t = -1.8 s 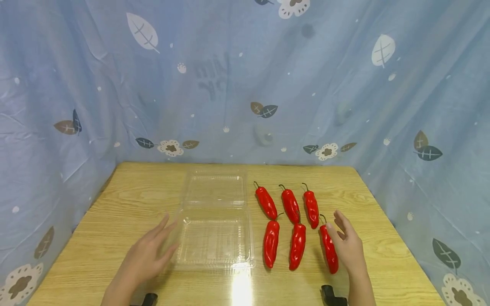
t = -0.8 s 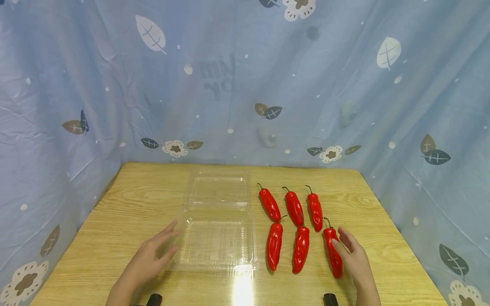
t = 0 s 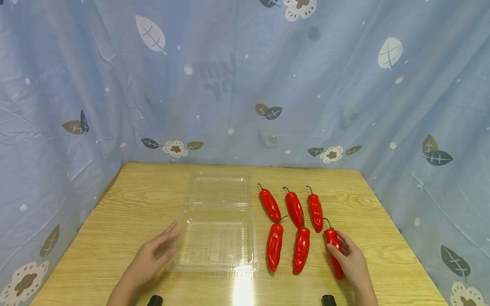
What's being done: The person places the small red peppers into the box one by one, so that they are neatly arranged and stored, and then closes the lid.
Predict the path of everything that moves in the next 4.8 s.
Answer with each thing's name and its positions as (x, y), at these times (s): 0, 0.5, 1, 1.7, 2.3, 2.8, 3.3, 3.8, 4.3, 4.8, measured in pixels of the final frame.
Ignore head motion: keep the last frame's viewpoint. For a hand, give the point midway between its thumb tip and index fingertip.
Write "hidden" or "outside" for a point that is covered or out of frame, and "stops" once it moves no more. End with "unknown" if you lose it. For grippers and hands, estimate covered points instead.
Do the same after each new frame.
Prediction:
small red pepper: (335, 252) (334, 253) (334, 252) (336, 252) (338, 251) (337, 250) (336, 248) (332, 245) (328, 244) (322, 242)
right hand: (334, 238) (334, 239) (335, 241) (337, 241) (339, 241) (339, 239) (338, 236) (331, 232) (326, 230) (321, 228)

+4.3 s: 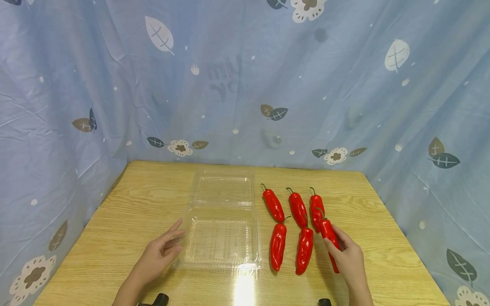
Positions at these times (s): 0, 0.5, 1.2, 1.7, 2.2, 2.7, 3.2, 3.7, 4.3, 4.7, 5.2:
small red pepper: (332, 245) (326, 242) (319, 239) (310, 237) (301, 235) (293, 232) (284, 230) (274, 228) (264, 227) (256, 226) (243, 231)
right hand: (330, 231) (325, 229) (316, 227) (308, 227) (296, 225) (288, 224) (279, 223) (268, 223) (259, 222) (249, 221) (236, 225)

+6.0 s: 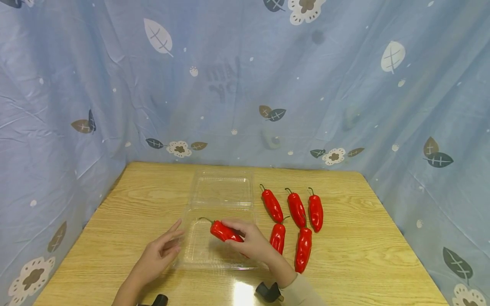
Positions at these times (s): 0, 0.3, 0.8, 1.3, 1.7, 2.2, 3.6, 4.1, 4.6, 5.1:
small red pepper: (231, 237) (228, 239) (226, 245) (226, 250) stops
right hand: (223, 233) (220, 237) (217, 244) (216, 250) (216, 254) (215, 257) (215, 244) (217, 235) (239, 226) (275, 224)

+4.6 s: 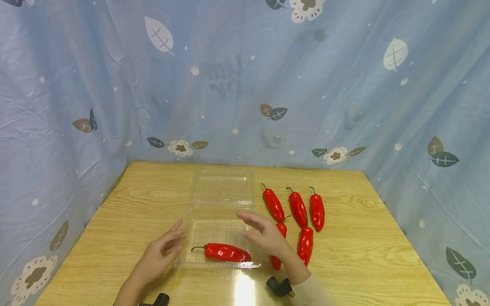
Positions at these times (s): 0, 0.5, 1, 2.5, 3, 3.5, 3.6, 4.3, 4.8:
right hand: (240, 225) (277, 223) (301, 226) (311, 237) stops

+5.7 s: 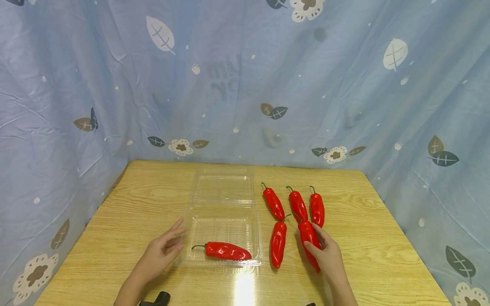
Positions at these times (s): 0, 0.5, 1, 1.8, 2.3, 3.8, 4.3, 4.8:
small red pepper: (310, 245) (307, 239) (298, 236) (278, 231) (268, 226) (236, 220) (231, 226) (229, 231)
right hand: (310, 234) (306, 228) (297, 226) (275, 221) (263, 217) (230, 215) (224, 221) (222, 227)

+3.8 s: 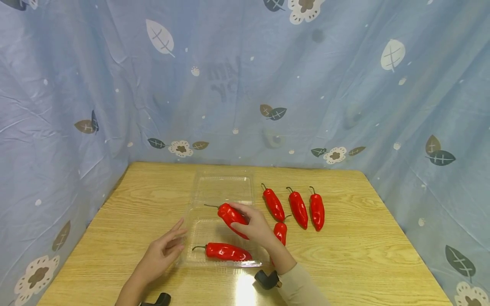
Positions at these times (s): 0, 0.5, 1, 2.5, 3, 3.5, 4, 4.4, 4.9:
small red pepper: (236, 221) (231, 226) (230, 232) (229, 239) stops
right hand: (230, 216) (224, 222) (222, 228) (220, 238) (220, 238) (220, 235) (220, 226) (222, 223) (241, 220)

